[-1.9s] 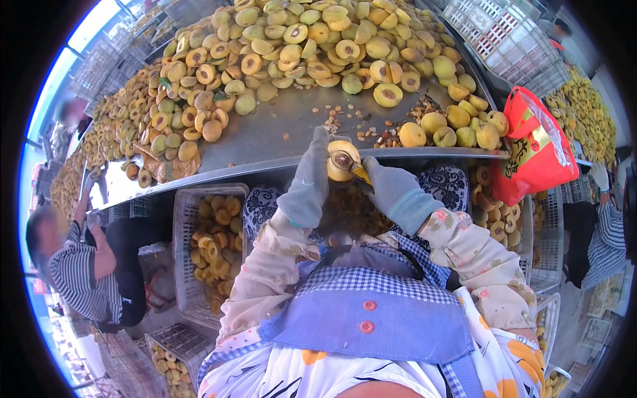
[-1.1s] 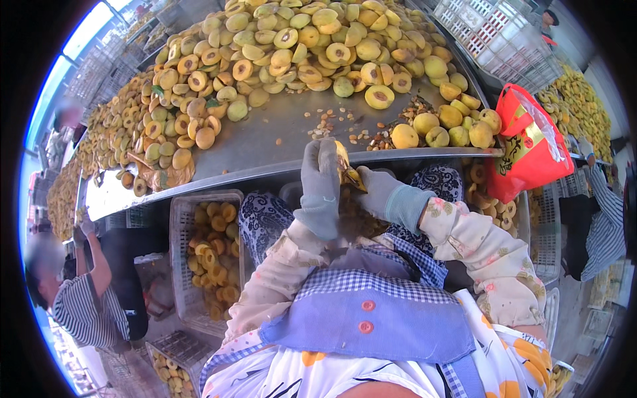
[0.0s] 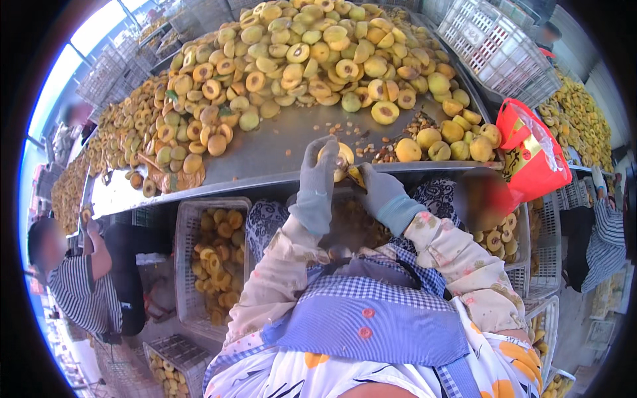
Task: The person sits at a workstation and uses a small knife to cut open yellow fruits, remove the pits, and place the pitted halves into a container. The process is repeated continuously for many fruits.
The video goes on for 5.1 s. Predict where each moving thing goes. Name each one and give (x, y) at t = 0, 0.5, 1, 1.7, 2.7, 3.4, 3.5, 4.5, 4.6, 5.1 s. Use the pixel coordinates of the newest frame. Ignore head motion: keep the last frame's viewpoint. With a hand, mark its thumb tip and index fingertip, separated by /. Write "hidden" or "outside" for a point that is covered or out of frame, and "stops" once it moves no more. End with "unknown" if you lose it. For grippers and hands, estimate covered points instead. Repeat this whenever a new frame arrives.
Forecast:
yellow-handled pitting knife: (355, 175) (356, 178) (356, 191) (357, 188) (339, 205) (357, 222) (358, 221) (343, 199) (350, 201) (340, 219)
yellow peach half: (339, 160) (340, 165) (337, 181) (340, 165) (301, 161) hidden hidden hidden hidden hidden
yellow peach half: (385, 112) (385, 112) (385, 112) (385, 112) (385, 112) (386, 108) (388, 110) (331, 172) (329, 175) (296, 182)
left hand: (331, 142)/(331, 138) (327, 142)/(332, 143) (316, 148)/(340, 160) (345, 162)/(335, 151) (284, 148)/(296, 147) (382, 117)/(367, 115) (386, 119)/(367, 112) (319, 160)/(322, 158) (336, 168)/(332, 161) (273, 169)/(294, 173)
right hand: (354, 191)/(362, 173) (354, 188)/(361, 173) (361, 202)/(364, 185) (347, 206)/(342, 197) (338, 224)/(343, 207) (360, 225)/(363, 220) (357, 227)/(360, 221) (342, 214)/(341, 199) (347, 221)/(341, 214) (352, 227)/(353, 213)

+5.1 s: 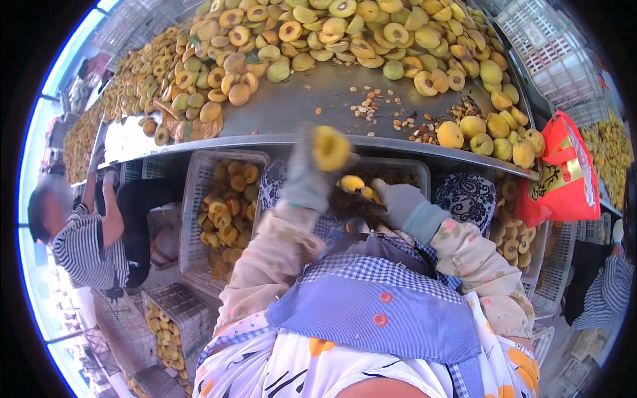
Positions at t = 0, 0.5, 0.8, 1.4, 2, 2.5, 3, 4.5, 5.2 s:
yellow-handled pitting knife: (367, 193) (379, 198) (376, 195) (396, 146) (384, 182) (387, 200) (390, 195) (387, 183) (403, 193)
orange-yellow peach half: (438, 81) (438, 81) (436, 88) (383, 120) (393, 156) hidden hidden hidden hidden
yellow peach half: (425, 83) (425, 83) (425, 83) (425, 83) (425, 83) (425, 83) (415, 92) (400, 165) (400, 175)
left hand: (304, 127)/(327, 134) (376, 98)/(378, 79) (437, 99)/(438, 78) (359, 94)/(380, 100) (391, 129)/(394, 136) (241, 143)/(238, 138) (406, 94)/(397, 83) (382, 144)/(390, 141) (408, 159)/(409, 155)
right hand: (379, 205)/(383, 190) (384, 207)/(386, 202) (378, 204)/(381, 197) (393, 162)/(406, 146) (380, 200)/(377, 197) (396, 214)/(399, 205) (390, 203)/(392, 195) (383, 200)/(389, 185) (402, 210)/(419, 215)

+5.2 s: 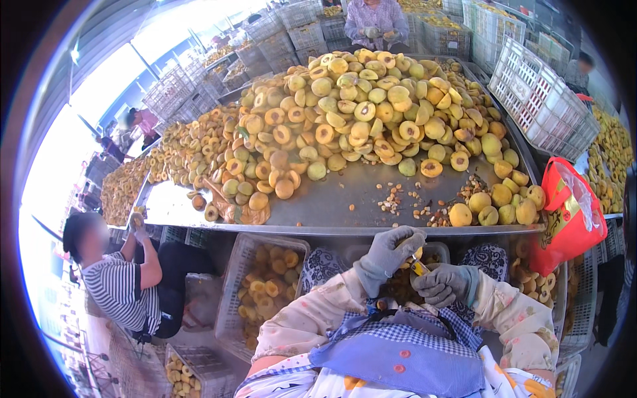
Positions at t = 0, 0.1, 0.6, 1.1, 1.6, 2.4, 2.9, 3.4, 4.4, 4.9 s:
yellow-handled pitting knife: (418, 267) (418, 272) (390, 266) (404, 283) (401, 279) (397, 278) (398, 279) (399, 280) (398, 274) (398, 275)
yellow peach half: (413, 253) (414, 258) (385, 224) hidden hidden hidden hidden hidden hidden hidden
whole yellow peach: (460, 215) (460, 215) (460, 215) (460, 215) (460, 215) (506, 177) (487, 160) stops
pale peach half with dark pit: (459, 160) (459, 160) (459, 160) (459, 160) (459, 160) (459, 160) (459, 160) (459, 160) (459, 160) (454, 183)
left hand: (420, 240)/(422, 237) (421, 240)/(423, 239) (357, 208)/(372, 212) (326, 223)/(320, 213) (449, 224)/(443, 202) (501, 180)/(495, 173) (356, 194)/(363, 176) (433, 226)/(436, 198) (447, 169)/(437, 157) (447, 182)/(453, 172)
right hand: (418, 281)/(432, 282) (418, 282)/(430, 283) (393, 274)/(396, 265) (412, 289)/(413, 285) (406, 288)/(408, 282) (406, 286)/(404, 282) (405, 288)/(406, 283) (405, 289)/(406, 284) (405, 284)/(405, 279) (404, 283)/(404, 279)

